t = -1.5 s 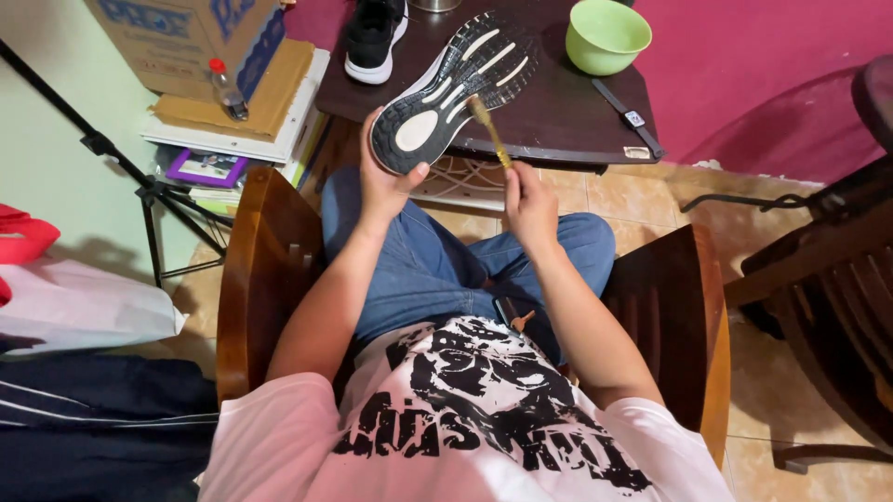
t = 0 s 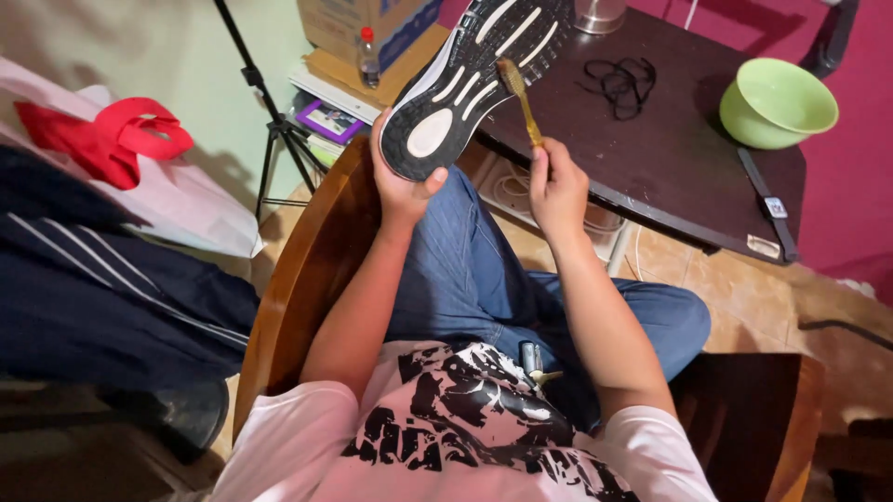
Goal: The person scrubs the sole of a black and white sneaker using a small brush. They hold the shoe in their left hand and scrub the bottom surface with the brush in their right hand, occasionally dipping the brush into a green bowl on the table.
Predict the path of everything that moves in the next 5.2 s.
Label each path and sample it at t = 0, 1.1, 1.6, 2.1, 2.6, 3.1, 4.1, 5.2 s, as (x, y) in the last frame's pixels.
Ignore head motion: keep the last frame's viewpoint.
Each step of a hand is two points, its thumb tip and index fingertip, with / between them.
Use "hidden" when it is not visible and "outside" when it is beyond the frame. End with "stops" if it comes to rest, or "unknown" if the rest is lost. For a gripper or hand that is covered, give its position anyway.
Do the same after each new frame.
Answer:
black and white sneaker: (466, 77) (412, 81) (416, 84) (428, 79) (440, 87) (447, 89) (452, 90) (466, 94)
yellow toothbrush: (523, 105) (499, 97) (513, 94) (512, 100) (534, 101) (544, 102) (493, 145) (500, 140)
left hand: (450, 171)/(383, 111) (391, 173)/(324, 115) (394, 177)/(329, 118) (403, 172)/(337, 112) (422, 176)/(344, 113) (431, 180)/(351, 116) (438, 181)/(361, 116) (441, 192)/(368, 124)
right hand: (542, 151)/(535, 142) (523, 148)/(516, 145) (533, 147)/(527, 139) (533, 153)/(529, 142) (549, 156)/(542, 147) (556, 154)/(549, 147) (513, 182)/(512, 173) (526, 179)/(524, 170)

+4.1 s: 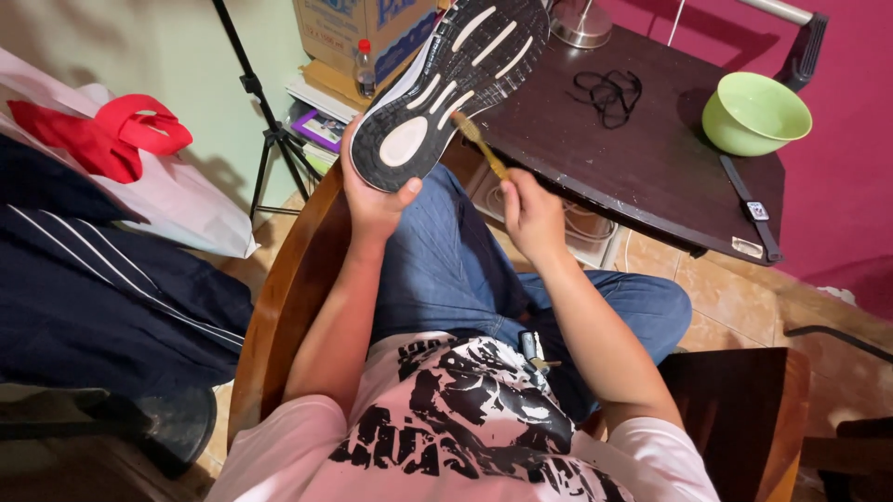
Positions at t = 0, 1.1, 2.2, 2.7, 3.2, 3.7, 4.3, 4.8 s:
black and white sneaker: (444, 92) (457, 96) (461, 104) (463, 103) (466, 106) (469, 107) stops
yellow toothbrush: (483, 148) (490, 142) (519, 115) (522, 111) (519, 122) (526, 116) (497, 147) (514, 122)
left hand: (430, 180)/(356, 117) (433, 191)/(362, 124) (438, 189)/(368, 118) (440, 189)/(370, 117) (438, 192)/(373, 120) (441, 193)/(378, 120) stops
right hand: (503, 184)/(502, 175) (516, 180)/(513, 172) (542, 164)/(537, 155) (550, 163)/(542, 151) (544, 171)/(538, 159) (553, 169)/(546, 157) (524, 187)/(522, 177) (538, 172)/(533, 160)

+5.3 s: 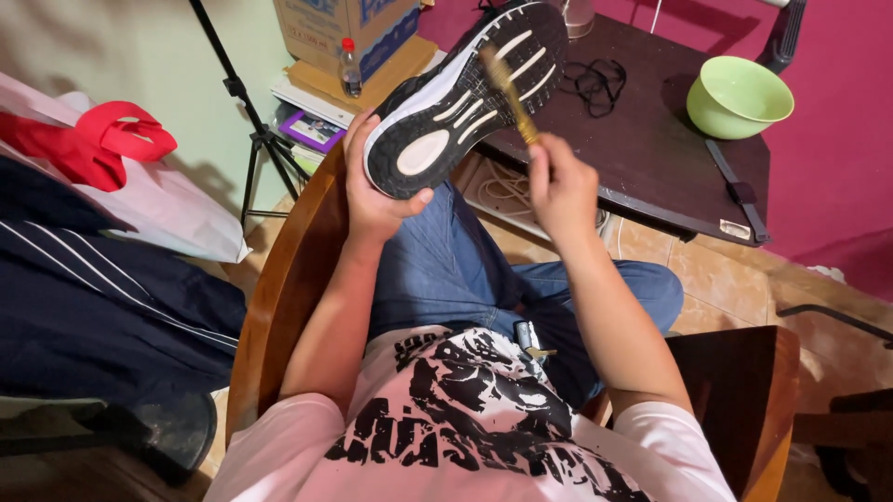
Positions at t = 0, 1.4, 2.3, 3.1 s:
black and white sneaker: (462, 100) (447, 91) stops
yellow toothbrush: (512, 98) (505, 127) (505, 129) (517, 123)
right hand: (535, 152)/(532, 139) (524, 173)/(522, 163) (526, 173)/(522, 163) (535, 165)/(530, 156)

